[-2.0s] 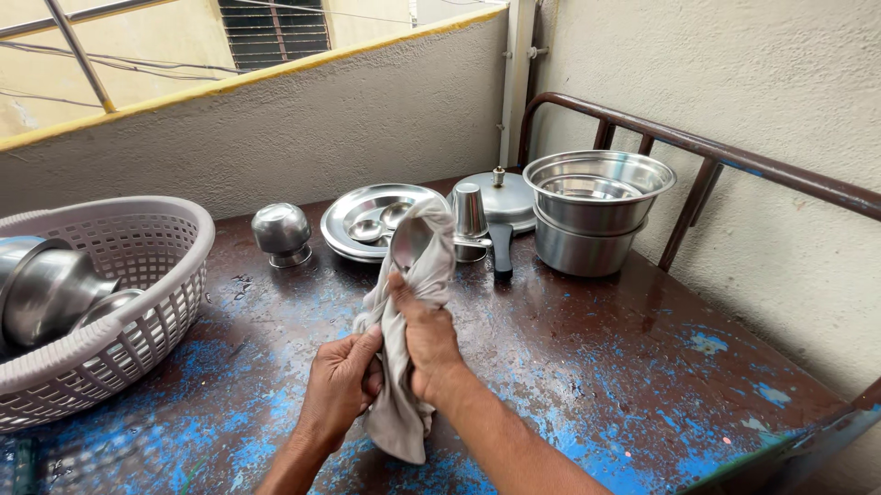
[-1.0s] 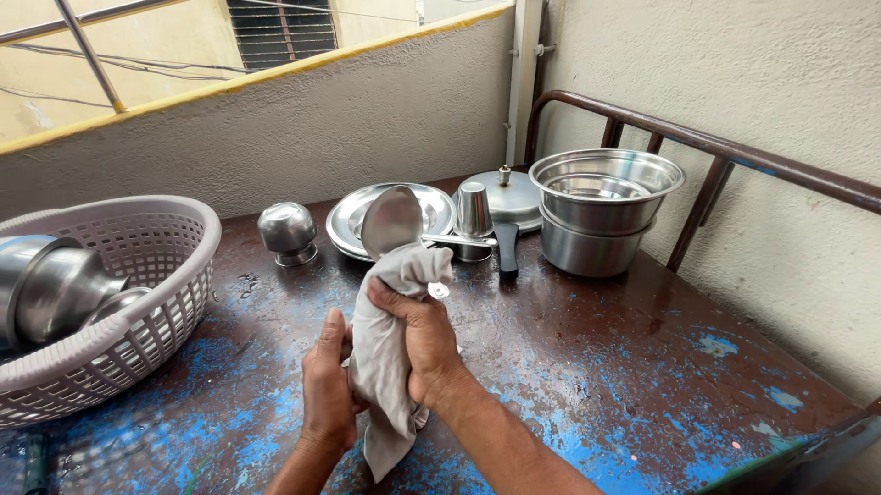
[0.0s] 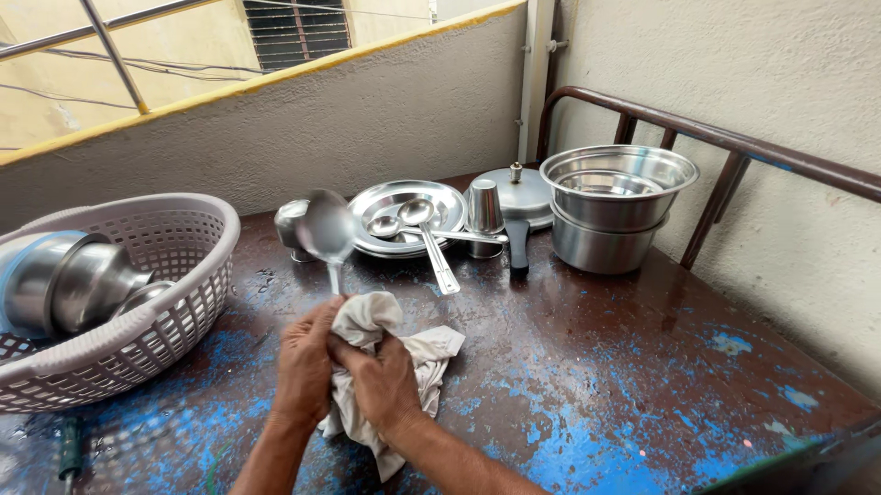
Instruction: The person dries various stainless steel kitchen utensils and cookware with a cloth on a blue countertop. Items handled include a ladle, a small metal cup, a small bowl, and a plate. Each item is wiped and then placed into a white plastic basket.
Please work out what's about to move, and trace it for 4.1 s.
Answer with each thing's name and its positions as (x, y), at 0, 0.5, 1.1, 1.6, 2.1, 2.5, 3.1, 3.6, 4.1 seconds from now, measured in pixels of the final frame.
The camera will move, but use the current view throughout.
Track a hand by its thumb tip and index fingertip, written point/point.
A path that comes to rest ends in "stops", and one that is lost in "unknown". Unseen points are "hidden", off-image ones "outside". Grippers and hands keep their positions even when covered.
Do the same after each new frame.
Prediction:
light grey drying cloth: (392, 364) (378, 379) (422, 343) (403, 350) (407, 373) (405, 394) (406, 424) (404, 422) (399, 382)
steel serving ladle: (335, 282) (255, 290) (363, 298) (369, 318) (364, 317) (368, 326) (351, 332) (347, 347) (333, 351)
left hand: (331, 301)/(357, 301) (255, 290)/(280, 280) (365, 317)/(369, 294) (358, 317)/(375, 287) (356, 320)/(372, 288) (324, 301)/(378, 300) (335, 310)/(371, 291) (344, 318)/(366, 301) (338, 322)/(354, 307)
right hand: (332, 343)/(331, 346) (332, 371)/(342, 371) (443, 263)/(431, 263) (396, 261)/(403, 266) (394, 279)/(392, 261) (379, 309)/(376, 296) (352, 345)/(338, 342) (344, 357)/(327, 359) (324, 417)/(292, 437)

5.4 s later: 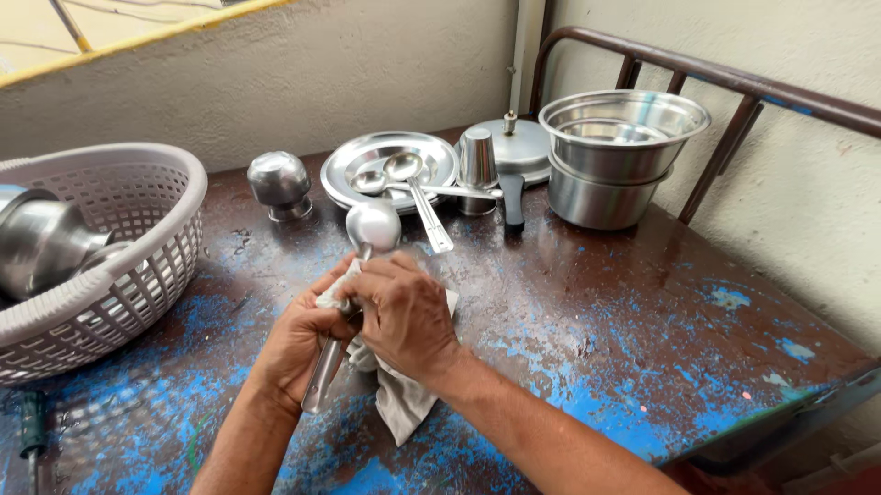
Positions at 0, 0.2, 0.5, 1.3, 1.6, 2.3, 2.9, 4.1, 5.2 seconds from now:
light grey drying cloth: (396, 378) (401, 357) (411, 344) (440, 309) (427, 301) (414, 275) (399, 320) (420, 305) (348, 284)
steel serving ladle: (347, 302) (352, 292) (356, 289) (400, 323) (379, 330) (378, 317) (370, 293) (384, 279) (277, 246)
left hand: (353, 322)/(367, 253) (349, 327)/(367, 262) (346, 333)/(367, 261) (385, 368)/(421, 282) (382, 357)/(418, 280) (377, 350)/(402, 271) (360, 334)/(393, 238) (363, 319)/(336, 222) (272, 267)/(335, 271)
right hand: (356, 293)/(345, 294) (386, 255)/(366, 251) (393, 226)/(386, 224) (458, 185)/(444, 205) (377, 247)/(388, 200) (444, 166)/(422, 162) (422, 216)/(391, 224) (390, 234)/(413, 220) (302, 306)/(309, 293)

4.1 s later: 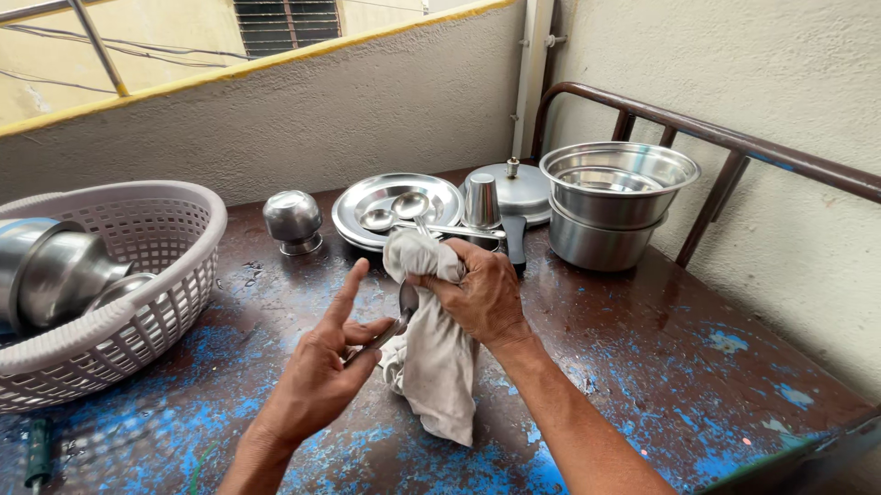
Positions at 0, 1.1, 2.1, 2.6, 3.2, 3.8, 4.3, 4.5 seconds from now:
light grey drying cloth: (434, 344) (367, 321) (389, 337) (406, 327) (400, 327) (99, 447) outside outside
steel serving ladle: (399, 316) (301, 281) (332, 218) (395, 233) stops
left hand: (380, 355)/(359, 263) (298, 302)/(354, 307) (348, 214)/(363, 212) (410, 228)/(415, 242) (386, 257)/(396, 263) (55, 355)/(78, 336) outside outside
right hand: (409, 276)/(430, 263) (324, 341)/(331, 328) (368, 310)/(370, 287) (411, 275)/(416, 268) (417, 264)/(407, 267) (38, 384)/(43, 371) outside outside

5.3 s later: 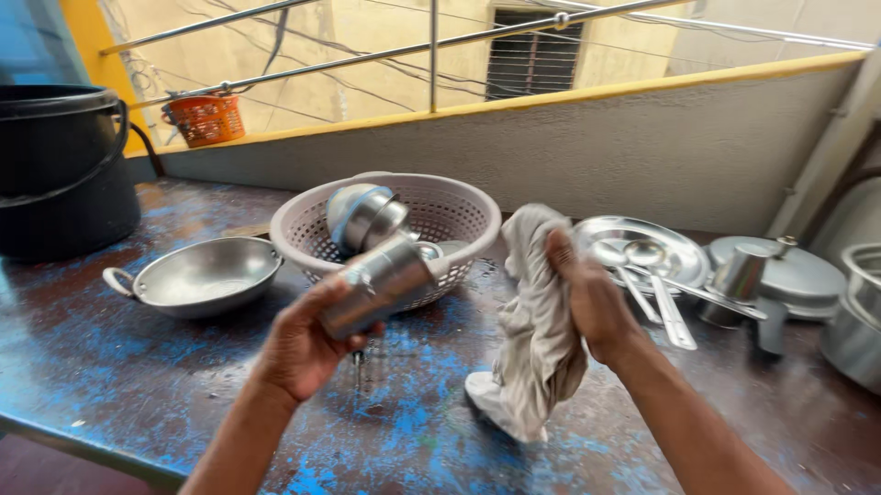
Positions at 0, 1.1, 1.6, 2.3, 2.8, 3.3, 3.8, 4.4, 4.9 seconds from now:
light grey drying cloth: (534, 330) (556, 376) (536, 375) (585, 403) (598, 388) (588, 339) (602, 366) (617, 353) (627, 385)
tall steel tumbler: (374, 287) (522, 329) (496, 331) (512, 316) (608, 276) (601, 311) (597, 342) (608, 358) (611, 365)
left hand: (336, 283)/(362, 272) (503, 299)/(524, 297) (507, 299)/(510, 294) (456, 278)/(491, 281) (611, 404)/(616, 362) (544, 316)/(548, 279) (593, 353)/(595, 309) (612, 391)/(608, 322) (608, 419)/(617, 358)
right hand: (554, 236)/(521, 268) (562, 300)/(553, 300) (522, 331)/(519, 308) (652, 318)/(622, 326) (645, 302)/(647, 303) (628, 323)/(636, 324) (616, 322)/(609, 327) (626, 323)/(627, 325) (634, 359)/(634, 349)

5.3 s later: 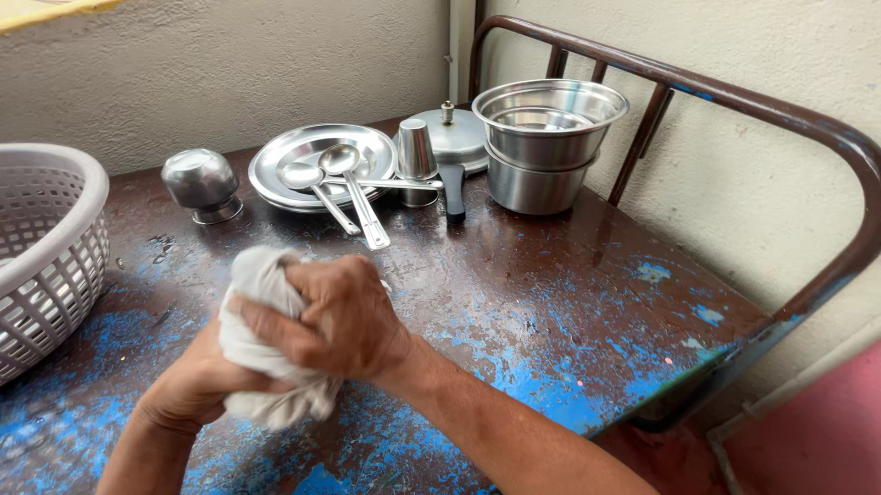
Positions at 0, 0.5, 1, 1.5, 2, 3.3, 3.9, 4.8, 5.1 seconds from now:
light grey drying cloth: (268, 337) (263, 306) (282, 305) (316, 303) (354, 319) (335, 377) (328, 388) (266, 444) (304, 419)
tall steel tumbler: (268, 330) (266, 310) (284, 309) (337, 270) (330, 215) (178, 298) (233, 314) (243, 328) (252, 332)
left hand: (288, 385)/(307, 296) (304, 355)/(299, 294) (326, 356)/(297, 290) (322, 332)/(294, 270) (300, 385)/(310, 344) (104, 264)/(114, 255) (177, 264)/(183, 258) (207, 279)/(220, 263) (226, 271)/(226, 264)
right hand: (243, 312)/(270, 312) (242, 296)/(263, 284) (262, 283)/(283, 285) (353, 213)/(361, 248) (400, 208)/(383, 212) (311, 339)/(311, 312) (293, 339)/(310, 305) (184, 444)/(191, 318) (236, 419)/(208, 320)

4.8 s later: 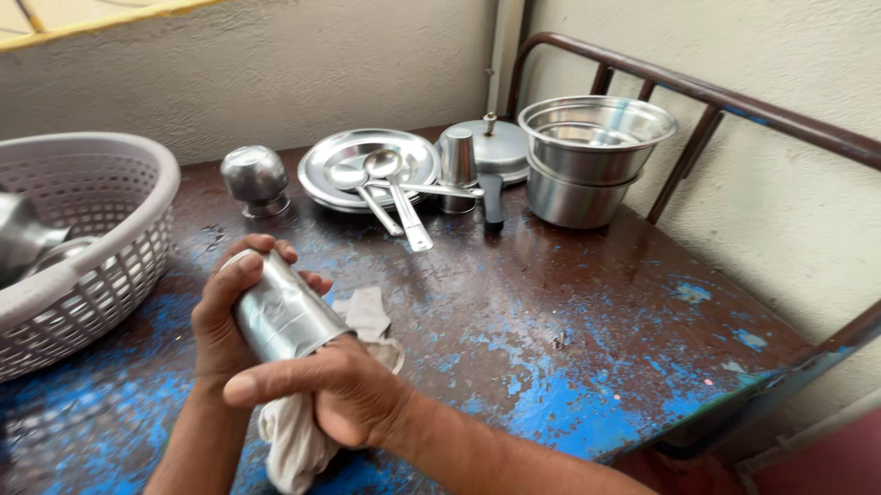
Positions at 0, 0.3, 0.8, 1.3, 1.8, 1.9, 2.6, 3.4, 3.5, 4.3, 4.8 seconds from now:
light grey drying cloth: (306, 419) (336, 402) (340, 397) (331, 401) (331, 376) (345, 386) (372, 323) (327, 374) (332, 347) (330, 386) (341, 348)
tall steel tumbler: (285, 311) (288, 318) (308, 279) (291, 293) (309, 280) (316, 271) (264, 277) (249, 275) (256, 289) (255, 296) (298, 277)
left hand: (256, 263)/(267, 249) (268, 259)/(266, 253) (296, 266)/(278, 227) (262, 267)/(261, 228) (307, 274)/(274, 243) (289, 258)/(290, 230) (199, 241)/(240, 243) (216, 271)/(239, 232) (184, 254)/(228, 241) (217, 272)/(230, 269) (264, 268)/(289, 276)
right hand: (239, 410)/(239, 299) (273, 397)/(254, 302) (277, 402)/(273, 303) (285, 394)/(282, 349) (321, 349)/(299, 306) (320, 360)/(296, 327) (389, 267)/(377, 227) (318, 263)/(315, 246) (318, 269)/(319, 237) (324, 272)/(307, 276) (330, 257)/(335, 243)

